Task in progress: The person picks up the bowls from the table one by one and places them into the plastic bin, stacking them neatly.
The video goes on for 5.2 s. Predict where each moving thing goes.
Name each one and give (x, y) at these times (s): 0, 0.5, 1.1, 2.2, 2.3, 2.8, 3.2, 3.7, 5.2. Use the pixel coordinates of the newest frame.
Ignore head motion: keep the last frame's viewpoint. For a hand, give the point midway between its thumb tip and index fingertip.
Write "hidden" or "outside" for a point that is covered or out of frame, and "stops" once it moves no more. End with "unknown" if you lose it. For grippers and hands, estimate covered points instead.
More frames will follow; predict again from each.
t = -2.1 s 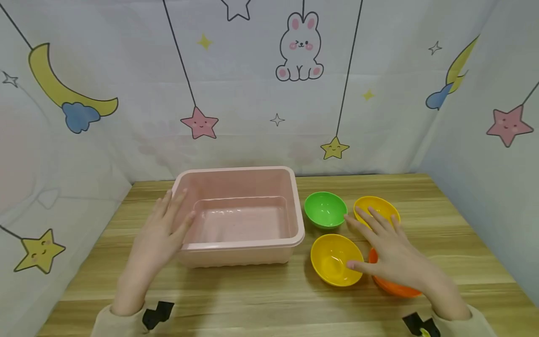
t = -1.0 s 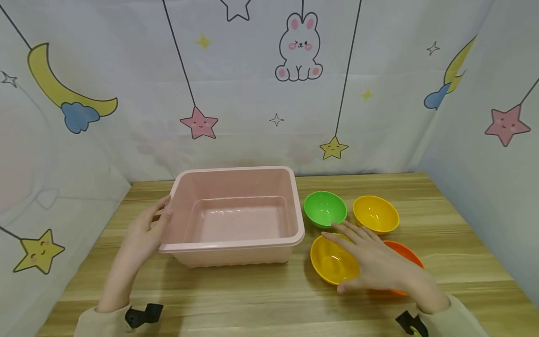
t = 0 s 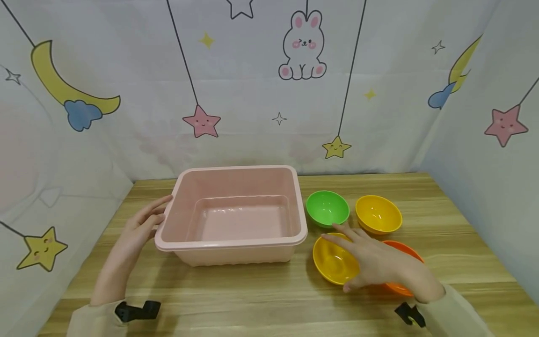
yellow plastic bowl: (339, 258) (339, 258) (339, 258) (338, 258) (337, 257) (337, 254) (337, 251) (335, 247) (316, 213)
right hand: (326, 259) (322, 258) (319, 261) (318, 262) (317, 261) (317, 258) (317, 255) (316, 252) (298, 220)

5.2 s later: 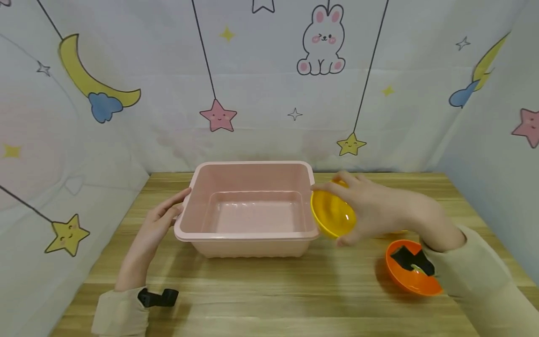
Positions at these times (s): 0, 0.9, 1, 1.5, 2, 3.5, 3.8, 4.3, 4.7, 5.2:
yellow plastic bowl: (335, 209) (309, 189) (302, 188) (277, 181) (261, 182) (240, 194) (239, 197) (237, 204) (236, 209) (236, 210)
right hand: (318, 215) (293, 196) (288, 195) (262, 187) (247, 188) (226, 198) (225, 202) (224, 208) (222, 212) (221, 214)

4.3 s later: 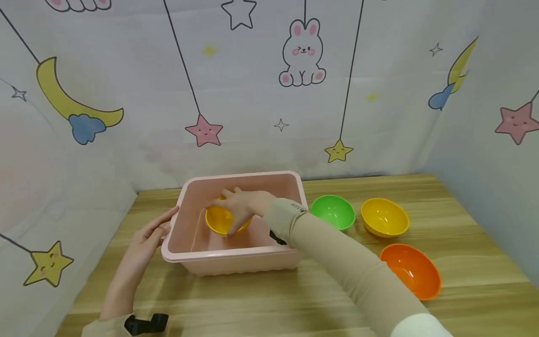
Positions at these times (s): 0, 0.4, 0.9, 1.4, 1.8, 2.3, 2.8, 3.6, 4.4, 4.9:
right hand: (214, 221) (212, 226) (211, 228) (211, 231) (211, 231) (211, 231) (212, 230) (214, 221) (225, 218) (233, 213)

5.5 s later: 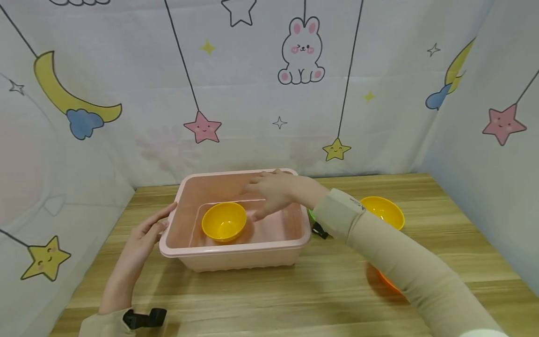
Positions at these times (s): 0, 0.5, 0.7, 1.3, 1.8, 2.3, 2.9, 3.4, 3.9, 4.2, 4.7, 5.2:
right hand: (241, 205) (252, 201) (259, 197) (268, 196) (280, 197) (295, 204) (313, 216) (331, 231) (341, 242) (347, 248) (359, 255) (369, 260)

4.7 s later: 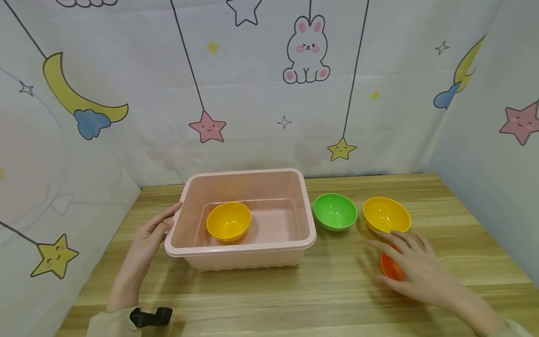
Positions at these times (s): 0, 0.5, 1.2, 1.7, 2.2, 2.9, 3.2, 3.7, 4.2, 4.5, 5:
orange plastic bowl: (409, 271) (409, 271) (409, 271) (409, 271) (407, 268) (407, 268) (405, 267) (401, 261) (395, 254) (391, 250) (383, 242)
right hand: (364, 256) (374, 261) (380, 267) (380, 271) (381, 269) (380, 269) (379, 268) (375, 261) (370, 254) (365, 252) (358, 243)

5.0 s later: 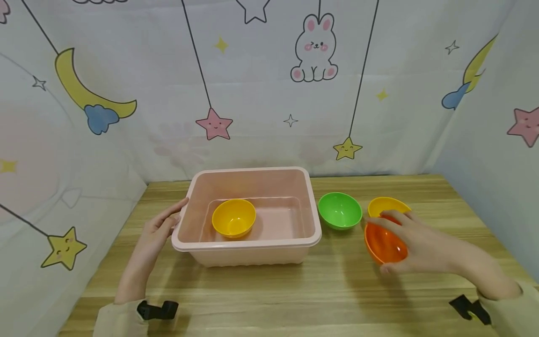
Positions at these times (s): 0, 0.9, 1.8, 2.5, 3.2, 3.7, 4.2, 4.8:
orange plastic bowl: (390, 241) (367, 220) (347, 208) (333, 199) (323, 191) (309, 187) (294, 183) (272, 183)
right hand: (364, 242) (344, 224) (325, 210) (313, 203) (303, 196) (291, 191) (275, 188) (256, 188)

